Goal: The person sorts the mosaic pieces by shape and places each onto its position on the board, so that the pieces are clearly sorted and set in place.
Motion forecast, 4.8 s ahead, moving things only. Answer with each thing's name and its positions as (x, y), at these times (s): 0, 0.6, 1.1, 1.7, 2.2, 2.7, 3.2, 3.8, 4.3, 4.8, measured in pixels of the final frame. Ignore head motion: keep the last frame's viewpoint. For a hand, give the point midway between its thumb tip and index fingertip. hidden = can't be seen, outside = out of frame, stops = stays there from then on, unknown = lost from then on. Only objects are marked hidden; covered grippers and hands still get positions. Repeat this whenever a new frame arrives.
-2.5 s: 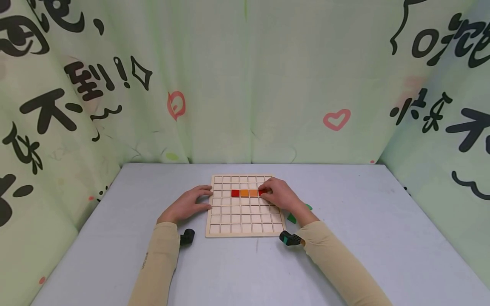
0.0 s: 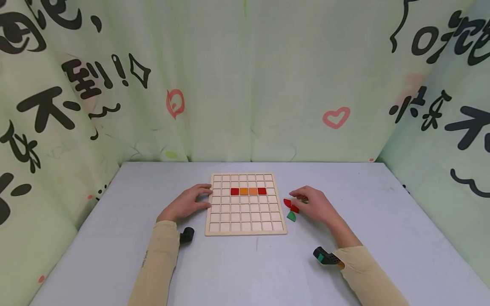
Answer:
green quarter-circle tile: hidden hidden (305, 205) (305, 205) (307, 205) (303, 211) (303, 204) (280, 192) (254, 198) (237, 201)
right hand: (297, 197) (303, 202) (309, 202) (307, 204) (306, 204) (307, 209) (306, 203) (286, 192) (260, 198) (244, 199)

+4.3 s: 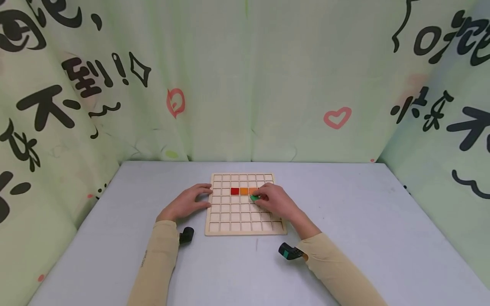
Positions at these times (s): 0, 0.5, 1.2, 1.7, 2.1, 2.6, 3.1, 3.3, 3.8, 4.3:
green quarter-circle tile: (254, 198) (237, 201) stops
right hand: (260, 198) (244, 199) (241, 198) (241, 198) (241, 198) (242, 198) (243, 198) (243, 198) (253, 193) (285, 199)

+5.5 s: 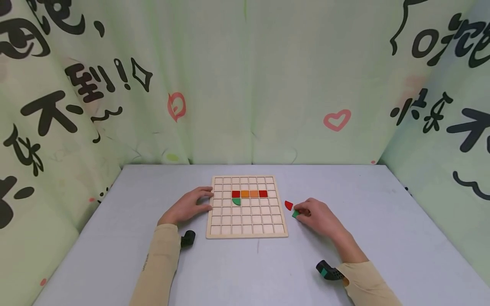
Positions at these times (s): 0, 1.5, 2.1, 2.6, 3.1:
green quarter-circle tile: (296, 214) (298, 221) (295, 216) (286, 207) (270, 201)
right hand: (301, 213) (302, 222) (300, 217) (291, 208) (275, 202)

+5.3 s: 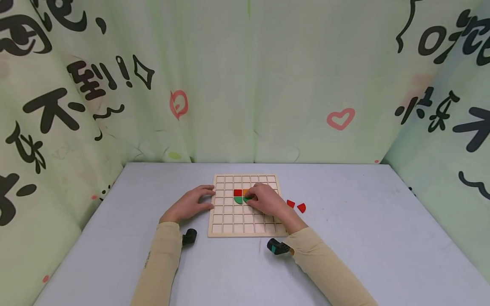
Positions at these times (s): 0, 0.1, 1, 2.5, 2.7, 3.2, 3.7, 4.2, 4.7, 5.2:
right hand: (253, 199) (253, 199) (253, 199) (281, 199) (290, 200) (309, 206) (306, 208) (306, 211) (305, 210) (302, 203)

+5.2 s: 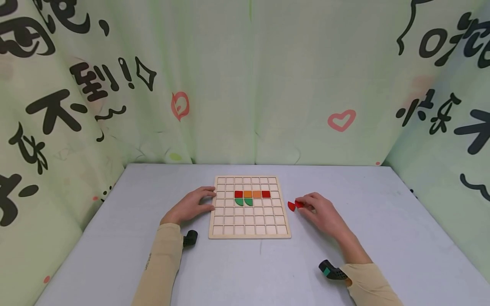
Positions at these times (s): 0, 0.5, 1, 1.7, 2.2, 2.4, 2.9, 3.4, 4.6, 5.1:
red quarter-circle tile: (299, 205) (284, 200) (270, 198) (262, 202) (259, 203) stops
right hand: (303, 205) (288, 201) (274, 199) (267, 202) stops

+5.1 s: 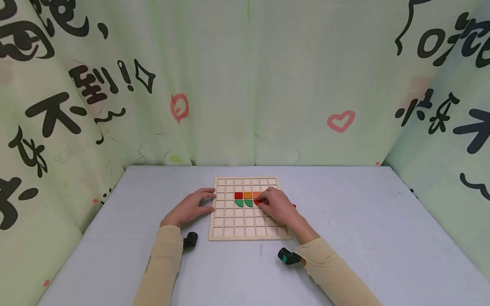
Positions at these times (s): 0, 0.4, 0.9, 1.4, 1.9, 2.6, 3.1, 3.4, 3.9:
right hand: (264, 202) (265, 202) (267, 199) (291, 198) (301, 206) (296, 206) stops

